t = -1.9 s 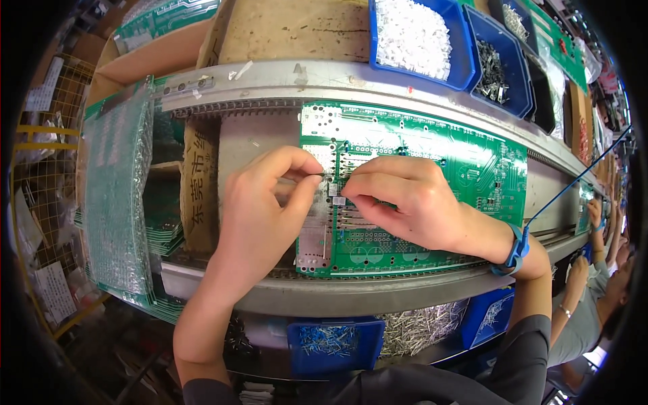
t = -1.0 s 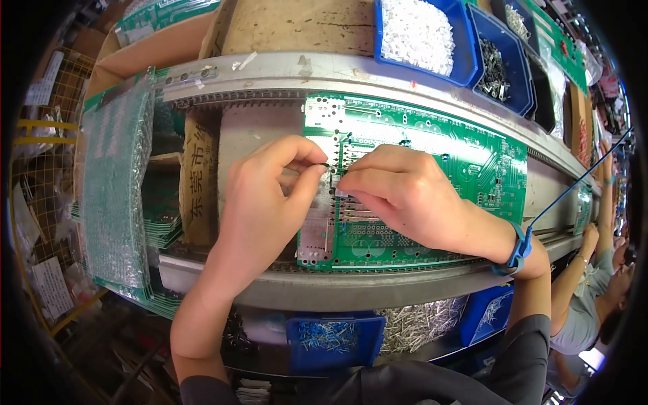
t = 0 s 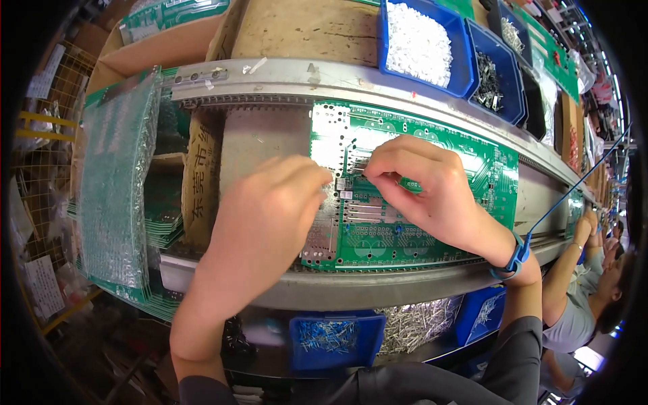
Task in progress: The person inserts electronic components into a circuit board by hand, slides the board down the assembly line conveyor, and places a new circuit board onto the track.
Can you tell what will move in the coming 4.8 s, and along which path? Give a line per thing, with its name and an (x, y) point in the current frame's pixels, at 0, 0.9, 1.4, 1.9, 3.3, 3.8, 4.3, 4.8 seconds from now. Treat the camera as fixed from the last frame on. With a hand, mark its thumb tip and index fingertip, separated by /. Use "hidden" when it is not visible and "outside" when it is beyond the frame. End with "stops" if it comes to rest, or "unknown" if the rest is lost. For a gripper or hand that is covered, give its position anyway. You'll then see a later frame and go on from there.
small black transistor: hidden hidden hidden hidden hidden (486, 67) (430, 192) (461, 158)
left hand: (314, 199)/(320, 182) (306, 234)/(320, 208) (306, 235)/(320, 207) (309, 234)/(320, 207) (300, 215)/(309, 200) (309, 211)/(314, 198) (371, 229)/(376, 197) (376, 249)/(385, 236)
right hand: (381, 178)/(372, 172) (369, 198)/(360, 184) (366, 203)/(357, 186) (359, 198)/(354, 183) (478, 83)/(477, 78) (490, 70)/(486, 67) (436, 197)/(430, 180) (466, 141)/(463, 133)

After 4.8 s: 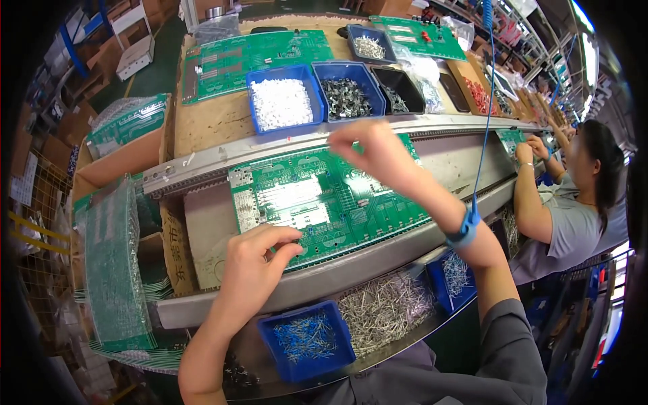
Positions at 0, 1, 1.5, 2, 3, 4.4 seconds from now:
small black transistor: (338, 162) (369, 120) (381, 138) (379, 139) hidden hidden
left hand: (296, 247)/(297, 235) (278, 241)/(279, 235) (276, 240)/(275, 235) (277, 240)/(277, 235) (310, 202)/(311, 197) (366, 144)/(366, 142)
right hand: (335, 148)/(332, 144) (372, 127)/(372, 121) (385, 138)/(384, 135) (384, 138)/(384, 137) (387, 100)/(380, 94) (384, 96)/(381, 95)

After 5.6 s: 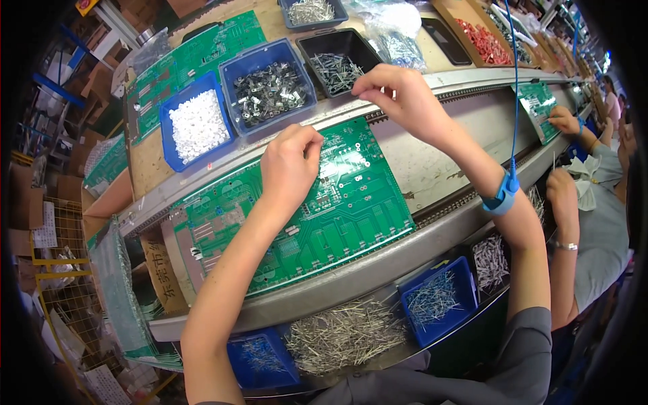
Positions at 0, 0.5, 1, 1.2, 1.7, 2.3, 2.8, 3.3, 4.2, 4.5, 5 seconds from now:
small dark leaded component: (355, 96) (352, 116) (338, 126) (333, 126) (332, 128) (332, 132) (331, 132) (327, 134) hidden hidden hidden
left hand: (315, 141)/(313, 140) (320, 141)/(317, 140) (295, 160)/(302, 147) (295, 171)/(305, 155) (298, 171)/(302, 166) (293, 173)/(305, 154) (293, 171)/(305, 149) (293, 172)/(304, 149) (280, 174)/(297, 150) (190, 235)/(196, 205) (185, 276)/(185, 259)
right hand: (365, 92)/(358, 88) (358, 117)/(355, 110) (342, 129)/(343, 123) (337, 128)/(344, 124) (335, 131)/(343, 125) (336, 132)/(342, 126) (336, 132)/(342, 126) (331, 134)/(338, 127) (392, 222)/(393, 212) (386, 320)/(385, 311) (275, 371)/(273, 368)

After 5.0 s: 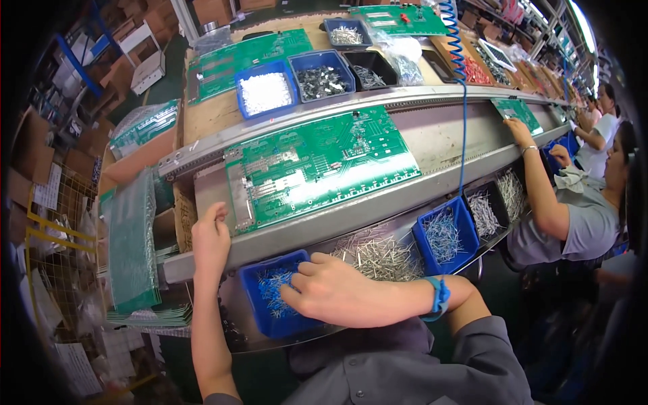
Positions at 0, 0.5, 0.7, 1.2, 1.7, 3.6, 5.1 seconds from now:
large green circuit board: (324, 165) (322, 165) (321, 164) (319, 166) (325, 164) (361, 150) (455, 128)
left hand: (215, 221)/(220, 205) (220, 221)/(226, 206) (222, 221)/(227, 207) (223, 225)/(229, 208) (227, 230)/(238, 205) (230, 230)/(232, 202) (221, 231)/(226, 203)
right hand: (306, 300)/(306, 293) (285, 297)/(272, 288) (285, 302)/(272, 295) (287, 304)/(273, 297) (283, 293)/(273, 284) (315, 219)/(297, 209) (433, 169)/(420, 167)

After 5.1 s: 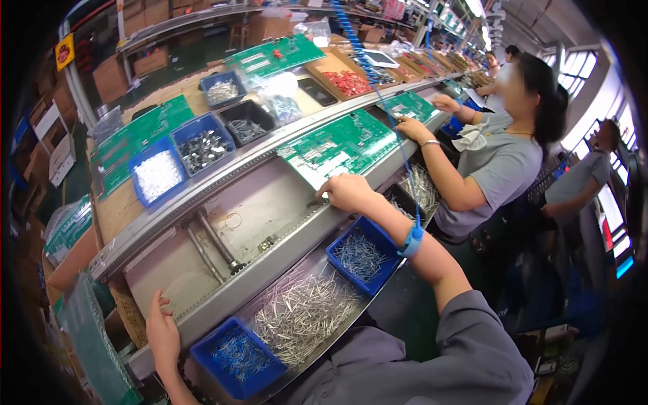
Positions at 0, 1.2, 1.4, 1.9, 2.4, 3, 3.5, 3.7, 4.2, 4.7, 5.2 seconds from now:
left hand: (165, 319)/(158, 292) (152, 316)/(144, 287) (134, 306)/(122, 282) (168, 384)/(143, 362) (196, 397)/(184, 391) outside/(201, 403) (268, 370)/(252, 366) (265, 358)/(251, 355) (266, 361)/(259, 357) (265, 359)/(260, 354) (271, 377)/(265, 373)
right hand: (331, 196)/(319, 198) (315, 328)/(305, 319) (318, 330)/(309, 323) (321, 319)/(315, 314) (302, 309)/(289, 301) (305, 310)/(295, 303) (351, 336)/(351, 339) (339, 333)/(334, 332) (322, 334)/(315, 326) (323, 331)/(310, 321) (313, 331)/(299, 328)

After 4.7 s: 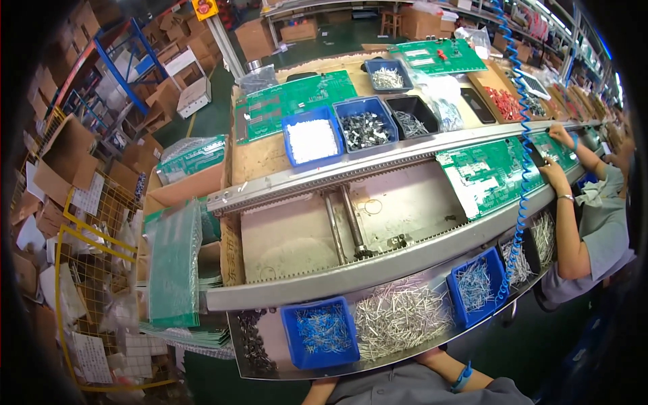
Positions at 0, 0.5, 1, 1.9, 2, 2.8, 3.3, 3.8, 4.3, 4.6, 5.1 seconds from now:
clear bubble wrap sheet: (173, 261) (173, 261) (173, 261) (173, 261) (173, 261) (173, 261) (173, 261) (173, 261) (187, 261) (182, 252) (223, 221)
left hand: (334, 338)/(332, 331) (326, 355)/(324, 349) (323, 368)/(321, 362) (333, 379)/(335, 372) (328, 383)/(330, 376) (249, 377)/(259, 377) (209, 321)/(220, 323) (175, 281)/(153, 279) (178, 288)/(153, 292) (177, 282)/(165, 273) (232, 264)/(227, 257)
right hand: (400, 337)/(394, 323) (392, 333)/(381, 325) (368, 336)/(359, 326) (414, 366)/(408, 356) (419, 373)/(412, 365) (390, 340)/(391, 331) (391, 350)/(388, 344) (409, 333)/(405, 330) (413, 327)/(412, 324) stops

